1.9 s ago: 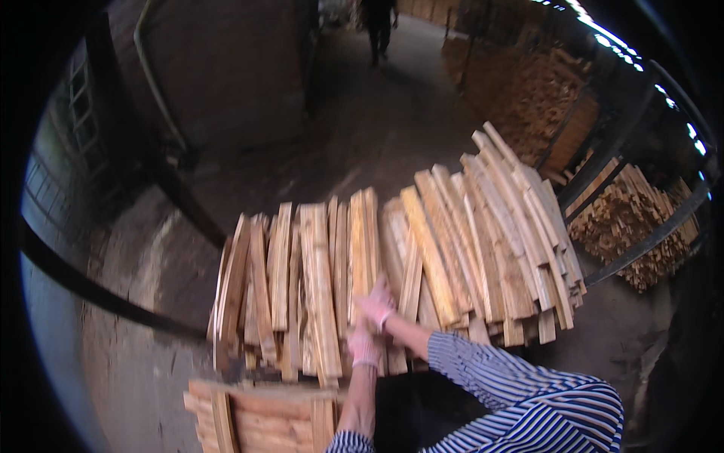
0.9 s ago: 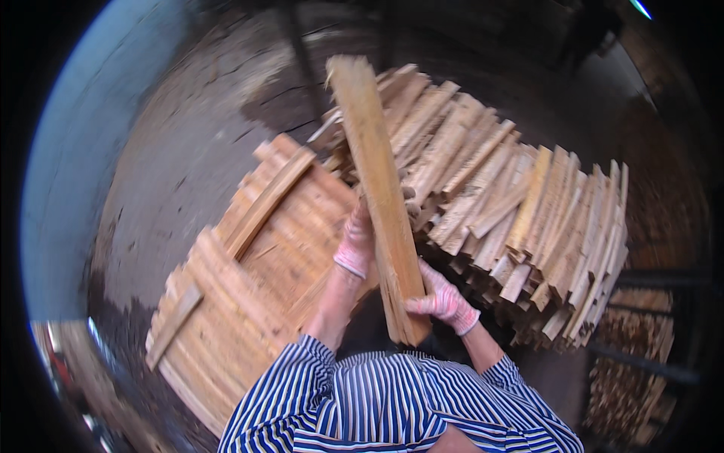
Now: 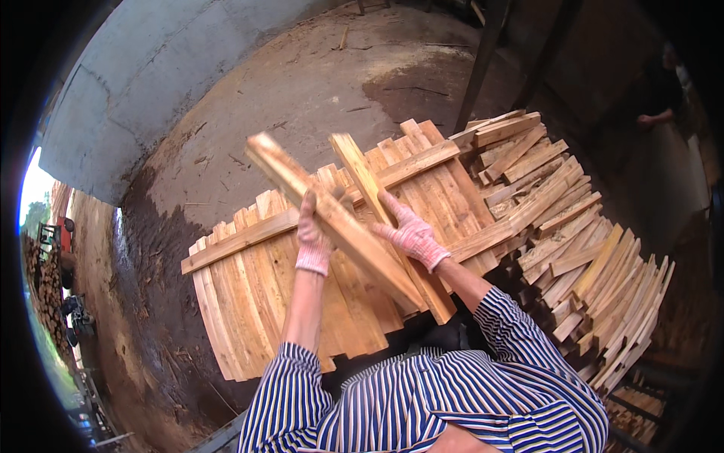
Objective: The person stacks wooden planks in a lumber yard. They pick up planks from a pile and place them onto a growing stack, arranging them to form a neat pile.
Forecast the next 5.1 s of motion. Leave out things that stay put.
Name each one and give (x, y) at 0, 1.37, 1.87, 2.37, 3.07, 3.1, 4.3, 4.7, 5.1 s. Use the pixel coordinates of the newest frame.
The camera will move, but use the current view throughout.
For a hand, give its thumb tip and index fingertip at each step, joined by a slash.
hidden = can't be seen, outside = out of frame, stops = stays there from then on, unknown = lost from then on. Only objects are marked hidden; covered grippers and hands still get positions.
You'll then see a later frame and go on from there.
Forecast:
wooden spacer slat: (541, 202) (541, 202) (541, 202) (554, 188) (475, 170) (465, 163) (231, 233) (214, 256) (214, 256)
pale wooden spacer slat: hidden (553, 228) (553, 228) (566, 236) (487, 179) (478, 170) (278, 323) (249, 280) (460, 292)
left hand: (308, 192)/(331, 189) (257, 229)/(242, 209) (513, 212)/(503, 182) (537, 218)/(525, 215) (470, 277)/(439, 250) (465, 278)/(432, 252) (241, 334)/(251, 318) (240, 294)/(250, 276) (311, 312)/(286, 278)
right hand: (371, 229)/(383, 190) (441, 250)/(469, 232) (518, 250)/(541, 245) (546, 256)/(568, 251) (470, 171)/(489, 160) (457, 171)/(477, 153) (239, 235)/(219, 232) (254, 314)/(247, 270) (470, 244)/(450, 236)

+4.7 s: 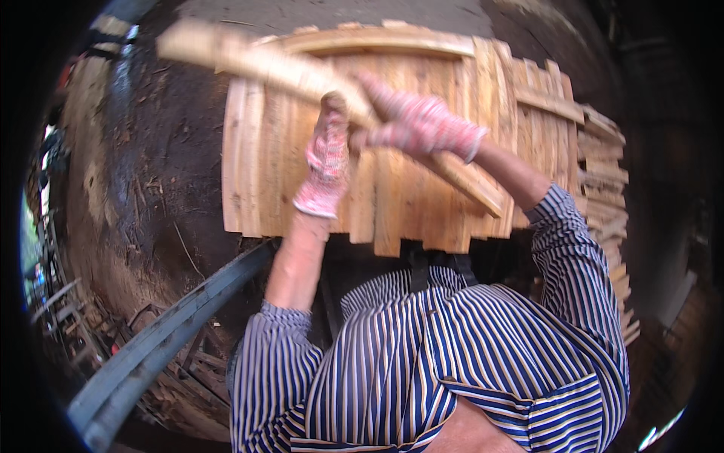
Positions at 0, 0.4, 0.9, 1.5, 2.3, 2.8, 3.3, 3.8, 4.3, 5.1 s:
pale wooden spacer slat: (345, 104) (545, 236) (413, 280) (486, 265) (349, 199) (355, 204) stops
rough pale wooden slat: hidden hidden hidden hidden hidden (623, 251) (621, 244) (617, 269) (628, 255) (380, 222)
bark-edged wooden slat: hidden hidden hidden hidden hidden hidden (606, 249) (596, 251) (612, 253) (230, 165)
left hand: (341, 114)/(346, 100) (392, 176)/(379, 124) unknown
right hand: (359, 150)/(361, 89) (611, 214)/(586, 191) (420, 278)/(413, 271) (507, 258)/(501, 245) (336, 216)/(319, 195) (394, 194)/(403, 163) (579, 228)/(591, 242) (592, 266)/(597, 269) (591, 267)/(589, 253) (447, 238)/(427, 211)

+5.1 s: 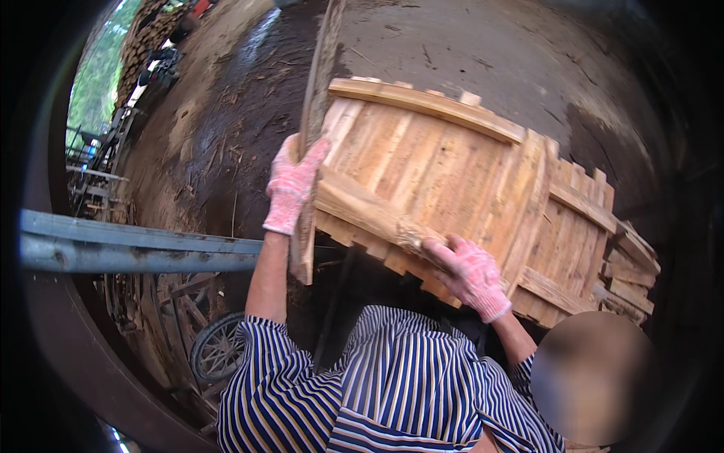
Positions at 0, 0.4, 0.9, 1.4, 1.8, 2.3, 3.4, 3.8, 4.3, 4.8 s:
rough pale wooden slat: (390, 224) (334, 206) (337, 206) (443, 256) (443, 244) stops
bark-edged wooden slat: (313, 136) (233, 173) (213, 160) (429, 101) stops
bundle of narrow wooden planks: hidden hidden hidden hidden (631, 360) (617, 345) (596, 379) (656, 348) (657, 257) (584, 232)
left hand: (329, 144)/(317, 138) (241, 177)/(228, 176) (218, 162)/(204, 166) (450, 112)/(446, 89) (619, 321)/(616, 306) (578, 333)/(587, 310) (574, 389)/(566, 379) (641, 371)/(662, 323) (615, 260)/(626, 232) (526, 170)/(545, 182)
right hand: (444, 276)/(434, 245) (384, 235)/(369, 212) (378, 238)/(367, 217) (402, 248)/(419, 217) (575, 349)/(579, 357) (596, 333)/(586, 355) (586, 377)/(576, 366) (619, 358)/(627, 348) (602, 250)/(628, 231) (586, 256)/(609, 235)

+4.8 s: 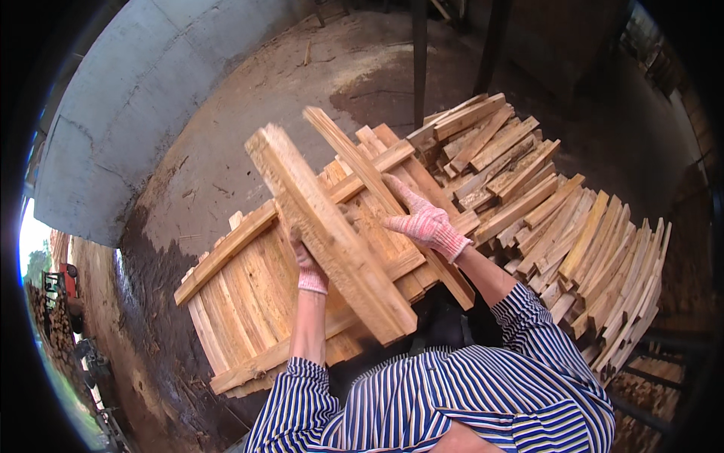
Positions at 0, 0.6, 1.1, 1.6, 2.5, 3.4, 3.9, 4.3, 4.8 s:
bundle of narrow wooden planks: (334, 232) (328, 256) (337, 249) (346, 243) (388, 224) (377, 216) stops
bunch of tan wooden planks: (523, 172) (523, 172) (523, 172) (523, 172) (523, 172) (539, 169) (535, 225) (541, 209) (422, 123)
left hand: (293, 228)/(317, 212) (307, 244)/(320, 230) (320, 239)/(336, 236) (311, 225)/(339, 226) (445, 160)/(434, 148) (507, 223)/(504, 195) (544, 213)/(537, 223) (542, 209)/(541, 212) (433, 152)/(426, 120)
right hand: (383, 222)/(389, 178) (327, 251)/(343, 223) (332, 236)/(348, 212) (364, 220)/(374, 194) (401, 207)/(408, 194) (526, 185)/(523, 191) (539, 248)/(537, 247) (533, 279)/(558, 250) (405, 205)/(434, 135)

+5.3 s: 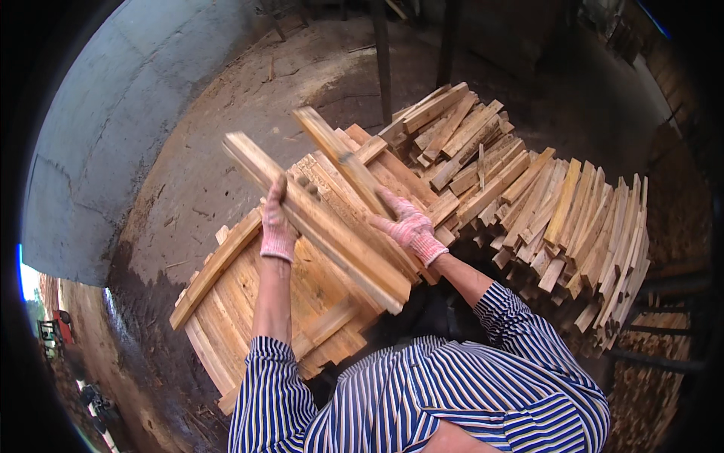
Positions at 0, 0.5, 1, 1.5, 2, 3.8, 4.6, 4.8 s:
bunch of tan wooden planks: (328, 221) (354, 214) (370, 204) (416, 211) (416, 211) hidden hidden hidden
bunch of light wooden planks: (485, 190) (485, 190) (485, 190) (493, 191) (491, 192) (321, 172) (412, 161) (468, 188)
left hand: (280, 177)/(299, 177) (316, 189)/(336, 191) (354, 175)/(338, 170) (441, 201)/(438, 198) (474, 201)/(466, 205) (310, 172)/(322, 164) (394, 112)/(409, 122) (433, 149)/(419, 142)
right hand: (370, 222)/(378, 188) (353, 240)/(356, 198) (361, 197)/(372, 180) (447, 209)/(477, 219) (462, 211)/(479, 217) (344, 229)/(360, 173) (425, 186)/(437, 162) (477, 191)/(484, 181)

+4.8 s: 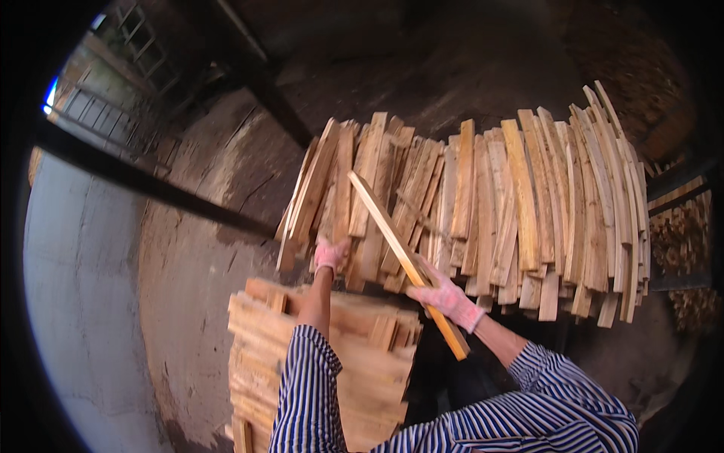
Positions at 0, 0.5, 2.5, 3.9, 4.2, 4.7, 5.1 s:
bunch of light wooden planks: (407, 263) (417, 213) hidden hidden hidden hidden hidden
reddish wooden slat: (343, 187) (373, 200) hidden hidden hidden hidden hidden
yellow wooden plank: (521, 195) (521, 195) (533, 191) (469, 297) (472, 308) (468, 355) (347, 402)
pair of pale wooden planks: hidden hidden (634, 200) (629, 179) (638, 227) (644, 279) (385, 383)
left hand: (346, 237)/(329, 232) (395, 247)/(383, 231) (428, 349)/(414, 324) (478, 281)/(484, 283) (474, 286)/(476, 285) (467, 347)/(478, 333) (368, 417)/(378, 384)
right hand: (412, 294)/(418, 256) (404, 228)/(417, 210) (514, 233)/(528, 212) (640, 223)/(645, 216) (619, 298)/(645, 275) (624, 355)/(609, 325) outside/(468, 424)

